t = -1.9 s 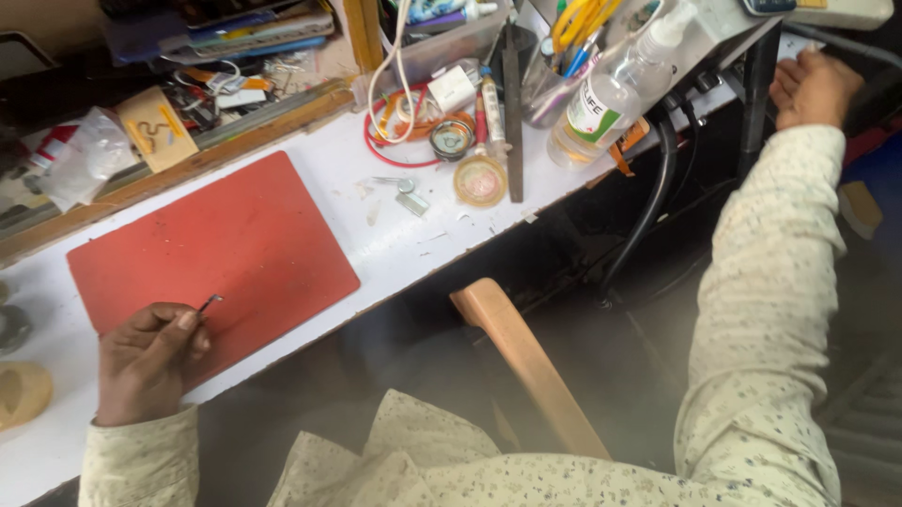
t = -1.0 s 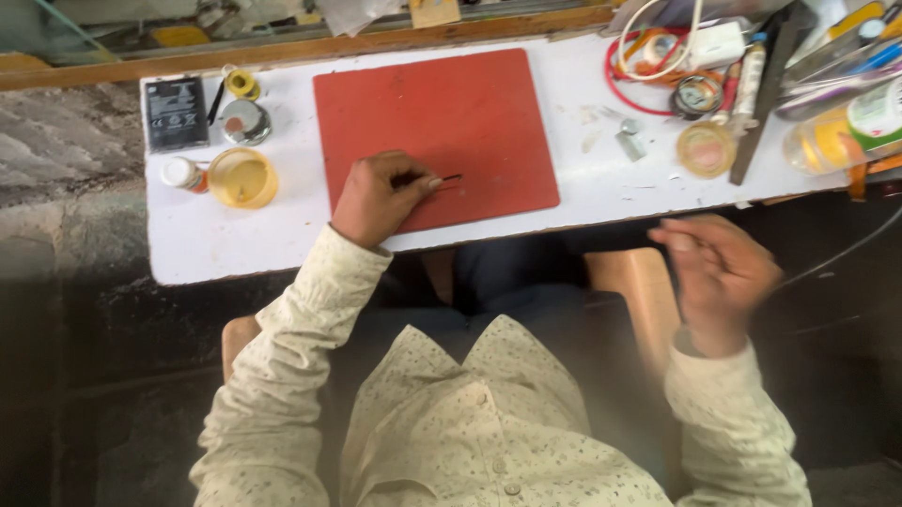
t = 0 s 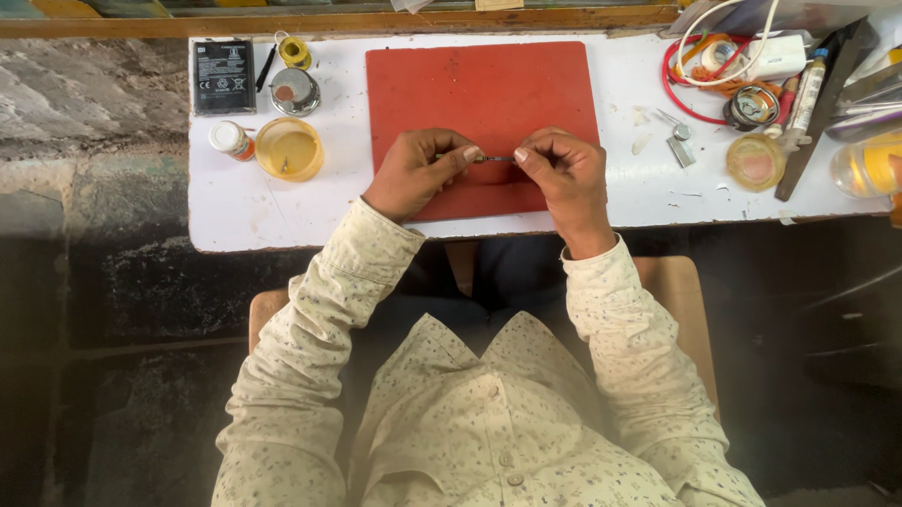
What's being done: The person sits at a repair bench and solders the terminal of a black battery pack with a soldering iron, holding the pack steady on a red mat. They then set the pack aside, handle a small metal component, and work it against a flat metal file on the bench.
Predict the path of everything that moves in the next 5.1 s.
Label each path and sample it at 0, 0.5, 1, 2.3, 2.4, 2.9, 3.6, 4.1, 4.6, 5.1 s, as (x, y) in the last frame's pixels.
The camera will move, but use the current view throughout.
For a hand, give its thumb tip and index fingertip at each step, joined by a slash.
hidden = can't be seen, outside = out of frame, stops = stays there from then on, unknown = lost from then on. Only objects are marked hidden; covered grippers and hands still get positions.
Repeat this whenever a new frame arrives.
flat metal file: (816, 115) (816, 115) (816, 115) (816, 115) (816, 115) (833, 90) (889, 93) (750, 147) (547, 163) (549, 158)
small thin black and metal component: (496, 159) (488, 158) (490, 159) (498, 157) (496, 158) (497, 159) (498, 159) (489, 151) (476, 157) (481, 166)
left hand: (474, 152)/(478, 160) (466, 155)/(473, 159) (473, 156)/(477, 156) (481, 163)/(475, 162) (481, 163)/(474, 162) (481, 164)/(476, 163) (482, 164)/(476, 162) (471, 155)/(465, 161) (458, 156)/(448, 161) (466, 164)/(451, 167)
right hand: (519, 155)/(522, 163) (508, 155)/(508, 162) (513, 155)/(510, 152) (730, 174)/(739, 164) (725, 180)/(735, 170) (788, 159)/(810, 161) (868, 149)/(894, 154) (754, 201)/(789, 184) (600, 187)/(594, 155) (596, 175)/(590, 141)

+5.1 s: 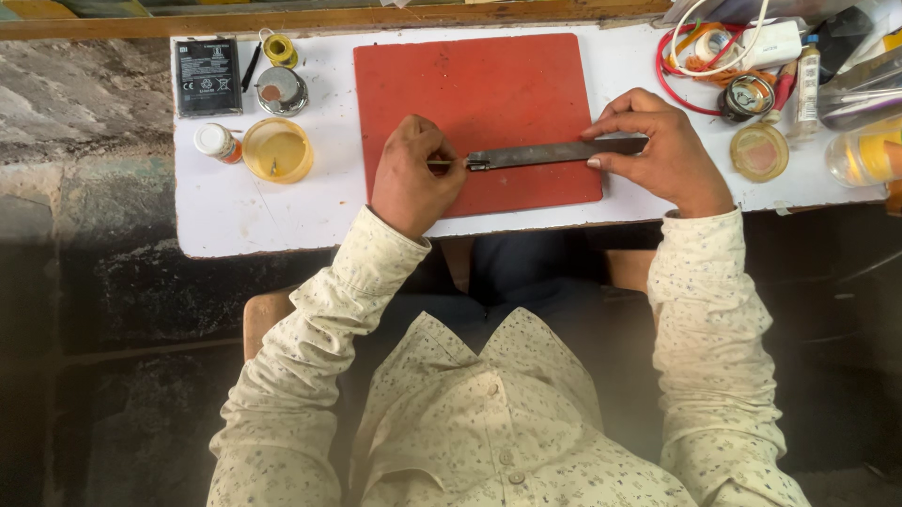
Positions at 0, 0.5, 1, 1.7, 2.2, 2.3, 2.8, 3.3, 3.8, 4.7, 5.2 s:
flat metal file: (543, 154) (576, 150) (579, 149) (559, 150) (563, 151) (564, 149) (565, 138) (565, 129) (613, 80) (510, 157) (507, 160)
small thin black and metal component: (474, 163) (469, 162) (473, 160) (472, 161) (486, 171) (487, 170) (488, 167) (482, 163) (406, 139) (516, 162) (549, 165)
left hand: (459, 161)/(444, 165) (454, 164)/(440, 167) (451, 170)/(461, 158) (447, 190)/(462, 164) (449, 194)/(471, 175) (452, 190)/(472, 173) (452, 189)/(474, 171) (442, 186)/(468, 162) (399, 152)/(399, 144) (492, 175)/(502, 158) (525, 177)/(535, 168)
right hand: (590, 169)/(584, 135) (499, 177)/(483, 157) (496, 178)/(482, 159) (505, 171)/(497, 155) (530, 174)/(518, 163) (531, 174)/(517, 163) (530, 172)/(515, 158) (523, 175)/(508, 145) (602, 88)/(619, 62) (586, 162)/(547, 187) (590, 181)/(601, 161)

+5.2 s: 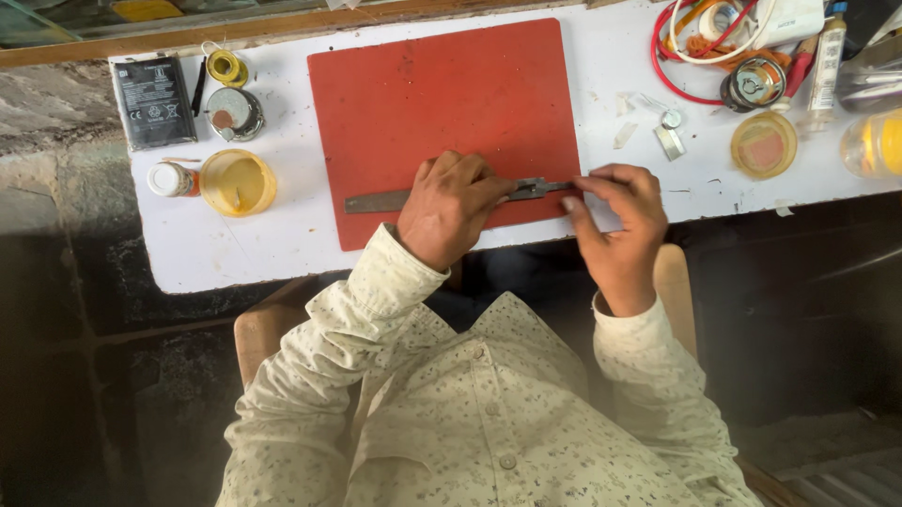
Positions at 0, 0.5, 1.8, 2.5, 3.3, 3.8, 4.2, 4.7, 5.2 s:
left hand: (499, 197)/(509, 188) (487, 199)/(515, 186) (481, 202)/(512, 185) stops
right hand: (569, 198)/(581, 178) (558, 200)/(556, 181) (657, 127)/(663, 117) (637, 130)/(647, 128) (643, 127)/(648, 103) (636, 137)/(628, 94) (653, 131)/(656, 96) (625, 116)/(648, 80) (635, 96)/(646, 65)

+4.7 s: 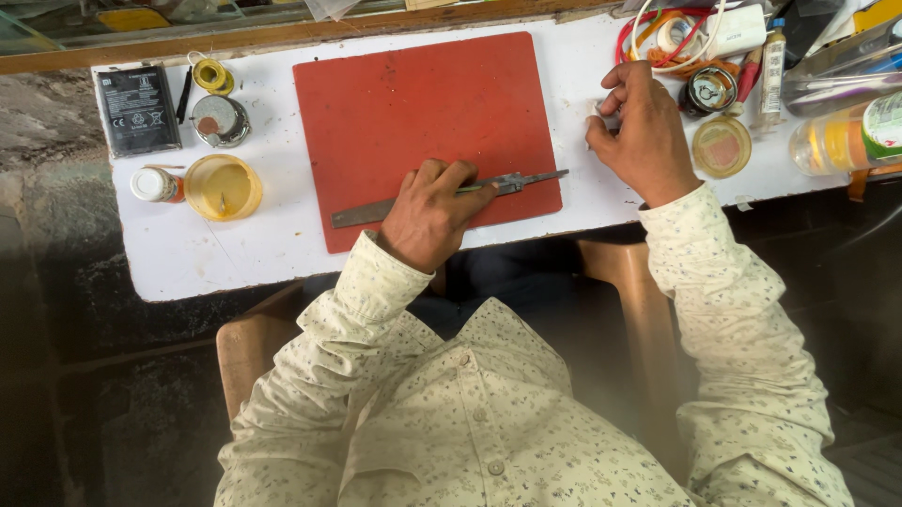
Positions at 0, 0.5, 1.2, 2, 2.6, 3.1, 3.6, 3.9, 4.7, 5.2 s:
small whitish strip: hidden hidden hidden (526, 194) (501, 184) stops
right hand: (595, 120)/(614, 86) (603, 102)/(612, 73) (598, 102)/(586, 65) (539, 191)/(522, 147) (511, 187)/(483, 143) (507, 190)/(470, 135) (512, 176)/(463, 115) (512, 181)/(466, 114) (506, 194)/(464, 115) (500, 187)/(474, 123)

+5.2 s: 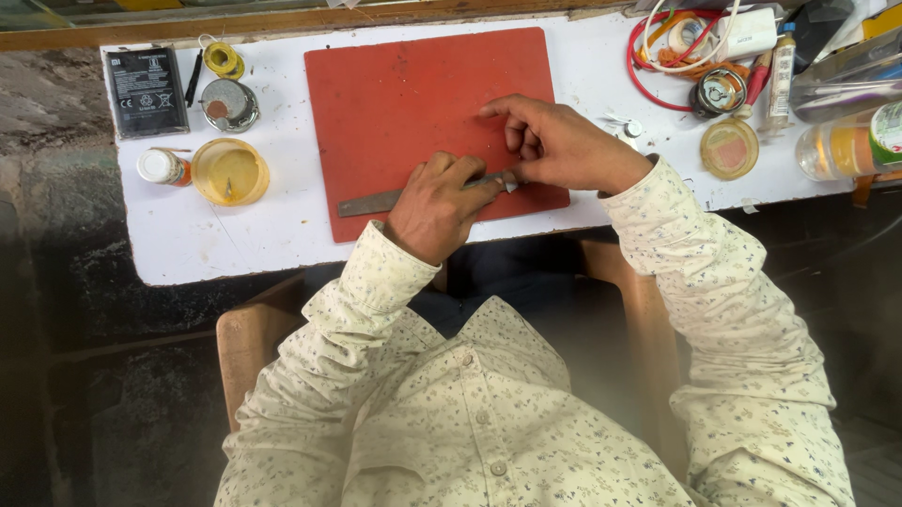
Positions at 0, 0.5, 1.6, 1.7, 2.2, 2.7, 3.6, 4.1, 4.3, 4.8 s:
right hand: (509, 181)/(485, 116) (511, 154)/(505, 138) (526, 181)/(530, 174) (521, 186)/(524, 179) (515, 187)/(518, 177) (515, 184)/(515, 172) (518, 178)/(521, 167) (515, 185)/(521, 172) stops

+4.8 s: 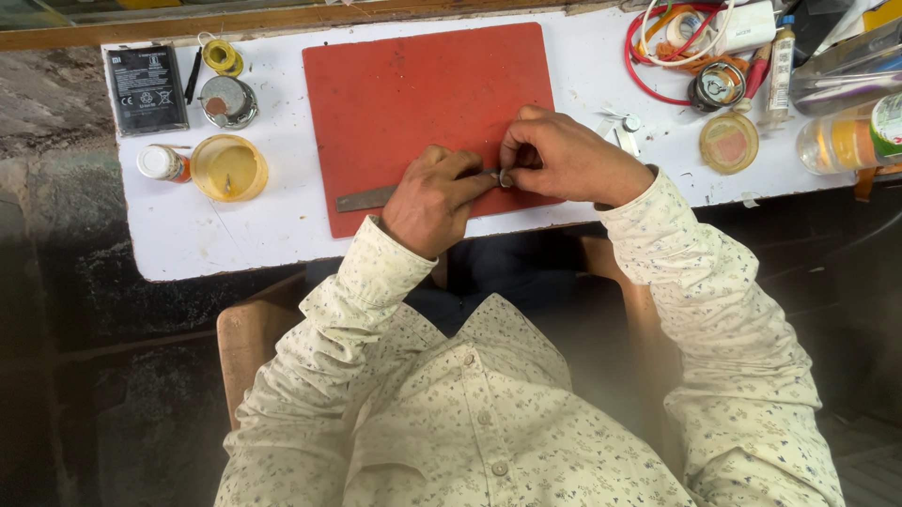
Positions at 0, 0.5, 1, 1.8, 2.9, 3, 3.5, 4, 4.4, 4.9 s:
right hand: (509, 181)/(515, 168) (509, 182)/(514, 169) (509, 180)/(512, 163) (516, 180)/(510, 171) (511, 190)/(499, 168) (510, 189)/(499, 168) (510, 189)/(503, 168) (516, 185)/(507, 169) (527, 195)/(504, 175) (537, 169)/(511, 137)

